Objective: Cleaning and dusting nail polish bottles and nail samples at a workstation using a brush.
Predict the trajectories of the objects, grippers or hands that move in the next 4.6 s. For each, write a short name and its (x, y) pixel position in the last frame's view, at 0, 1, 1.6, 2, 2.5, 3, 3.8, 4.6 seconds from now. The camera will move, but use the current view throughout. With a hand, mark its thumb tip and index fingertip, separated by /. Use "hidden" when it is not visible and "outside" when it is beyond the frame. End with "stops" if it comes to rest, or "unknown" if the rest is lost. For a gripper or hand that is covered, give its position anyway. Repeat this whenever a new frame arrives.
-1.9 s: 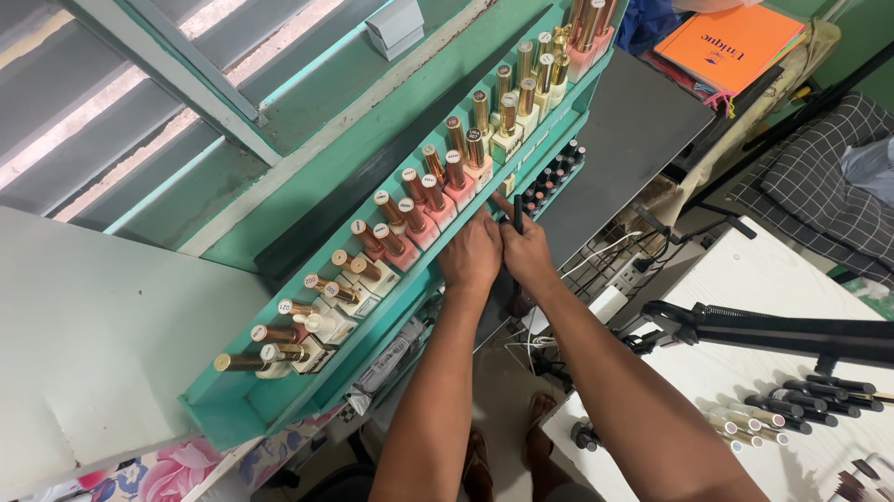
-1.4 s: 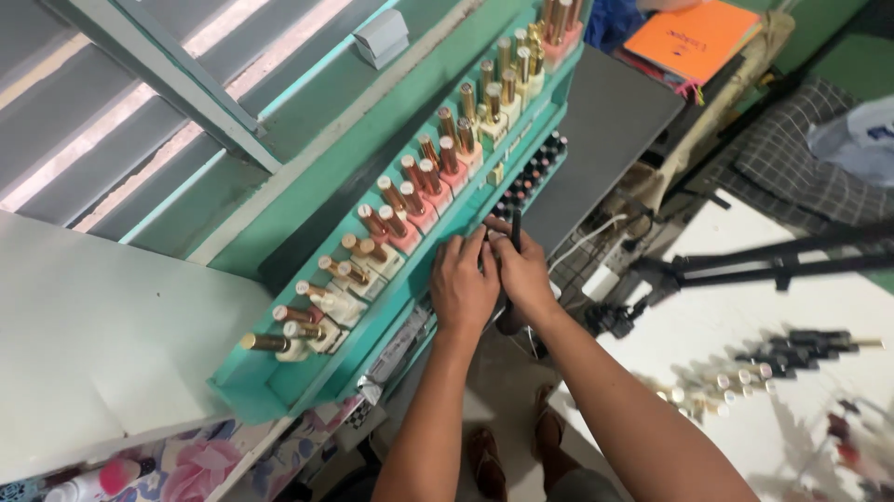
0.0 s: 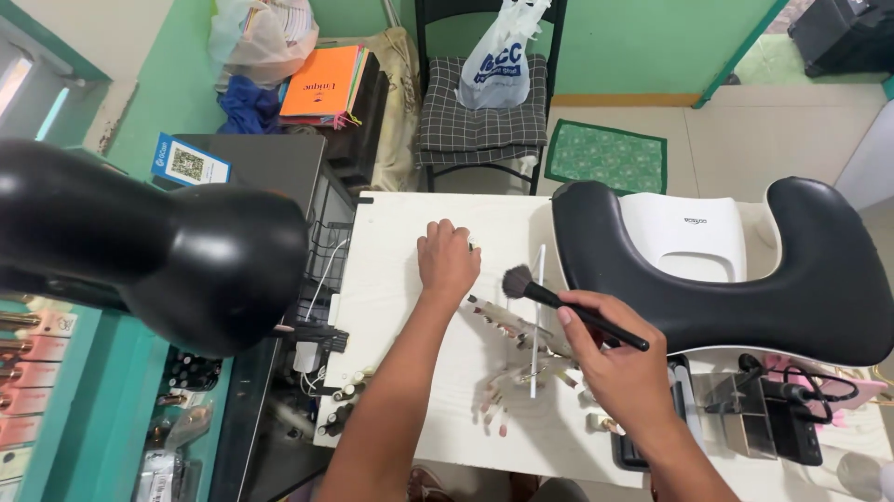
black dusting brush: (576, 308) (502, 343) (439, 393) (402, 408) (438, 398) (397, 405) (379, 392) (290, 413)
cream nail polish bottle with gold cap: hidden (382, 324) (321, 368) (302, 373) (319, 382) (307, 398) (257, 426) (206, 439)
left hand: (477, 252)/(466, 240) (379, 328)/(372, 310) (328, 356)/(322, 377) (311, 356)/(309, 395) (277, 370)/(288, 397) (276, 402)/(288, 386) (236, 438)/(240, 423) (171, 461)/(184, 438)
right hand: (561, 315)/(563, 296) (486, 343)/(486, 330) (422, 397)/(424, 377) (391, 418)/(393, 400) (415, 400)/(418, 385) (384, 419)/(386, 400) (362, 400)/(364, 385) (272, 417)/(290, 413)

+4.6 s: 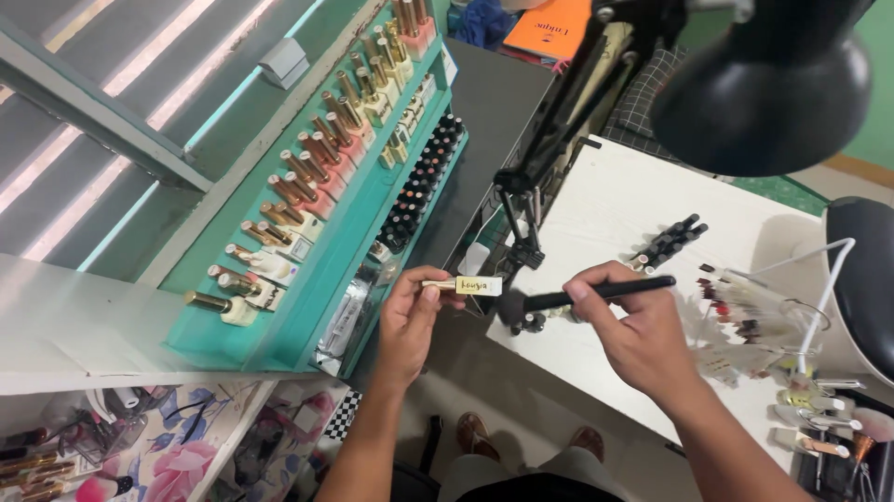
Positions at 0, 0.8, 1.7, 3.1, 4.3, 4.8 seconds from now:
black dusting brush: (585, 294) (466, 304) (437, 179) (433, 178) (445, 193) (491, 292)
cream nail polish bottle with gold cap: (465, 286) (418, 248) (396, 156) (403, 154) stops
left hand: (434, 289)/(444, 276) (423, 259)/(419, 253) (402, 165)/(389, 156) (405, 169)/(401, 169) (417, 202)/(409, 189) (479, 288)/(479, 272)
right hand: (574, 290)/(573, 296) (451, 263)/(443, 271) (421, 177)/(419, 160) (417, 176)/(414, 157) (427, 188)/(422, 180) (493, 271)/(473, 271)

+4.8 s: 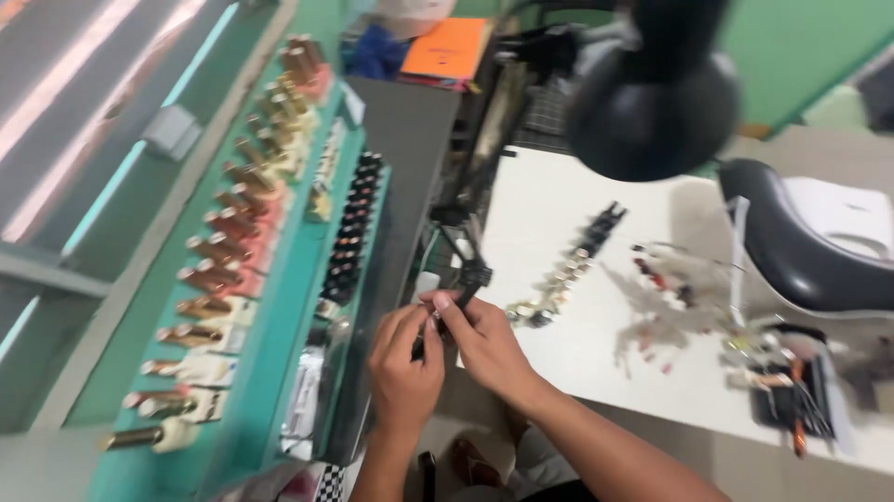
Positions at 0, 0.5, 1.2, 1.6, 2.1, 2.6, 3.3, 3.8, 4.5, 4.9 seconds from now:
black dusting brush: (444, 321) (698, 332) (794, 265) (800, 256) (792, 240) (787, 297) (753, 293) (705, 310) (721, 308) (709, 285)
black nail polish bottle with white label: hidden hidden (615, 205) (624, 189) (660, 237) (643, 258) (615, 293) (609, 299) (597, 306) (609, 319)
left hand: (431, 321)/(426, 305) (619, 284)/(620, 271) (618, 213)/(618, 199) (623, 194)/(621, 184) (668, 237)/(673, 212) (644, 288)/(644, 274) (611, 312)/(611, 291) (601, 319)/(608, 296) (593, 345)/(610, 320) (596, 359)/(616, 334)
right hand: (441, 299)/(422, 303) (693, 334)/(685, 322) (789, 269)/(777, 256) (795, 258)/(786, 244) (783, 248)/(779, 230) (766, 304)/(763, 285) (738, 290)/(726, 280) (689, 312)/(683, 312) (711, 320)/(697, 304) (694, 287)/(689, 283)

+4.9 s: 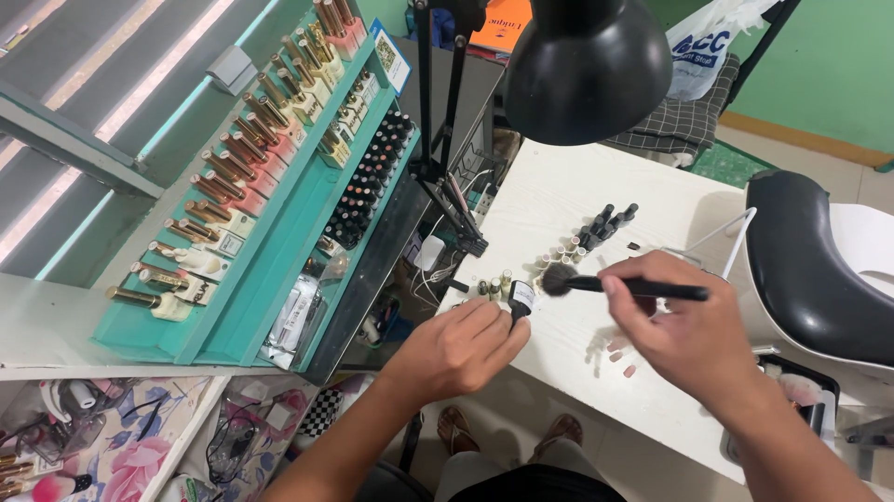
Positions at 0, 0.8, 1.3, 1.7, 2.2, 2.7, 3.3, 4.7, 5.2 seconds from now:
black dusting brush: (624, 286) (654, 266) (599, 293) (580, 310) (568, 284) (526, 276) (404, 319) (374, 242) (373, 216)
black nail polish bottle with white label: (520, 301) (503, 284) (492, 279) (491, 271) (456, 285) (405, 284) (342, 291) (322, 196) hidden
left hand: (502, 337)/(521, 316) (498, 284)/(486, 277) (497, 271)/(474, 284) (491, 273)/(468, 286) (458, 286)/(449, 274) (382, 288)/(393, 273) (306, 300)/(312, 283) (326, 197)/(314, 188) (329, 175)/(316, 177)
right hand: (608, 285)/(608, 281) (635, 260)/(633, 254) (580, 292)/(577, 285) (563, 312)/(562, 305) (554, 284)/(553, 274) (518, 273)/(514, 268) (396, 279)/(379, 286) (359, 220)/(354, 215) (356, 197)/(353, 194)

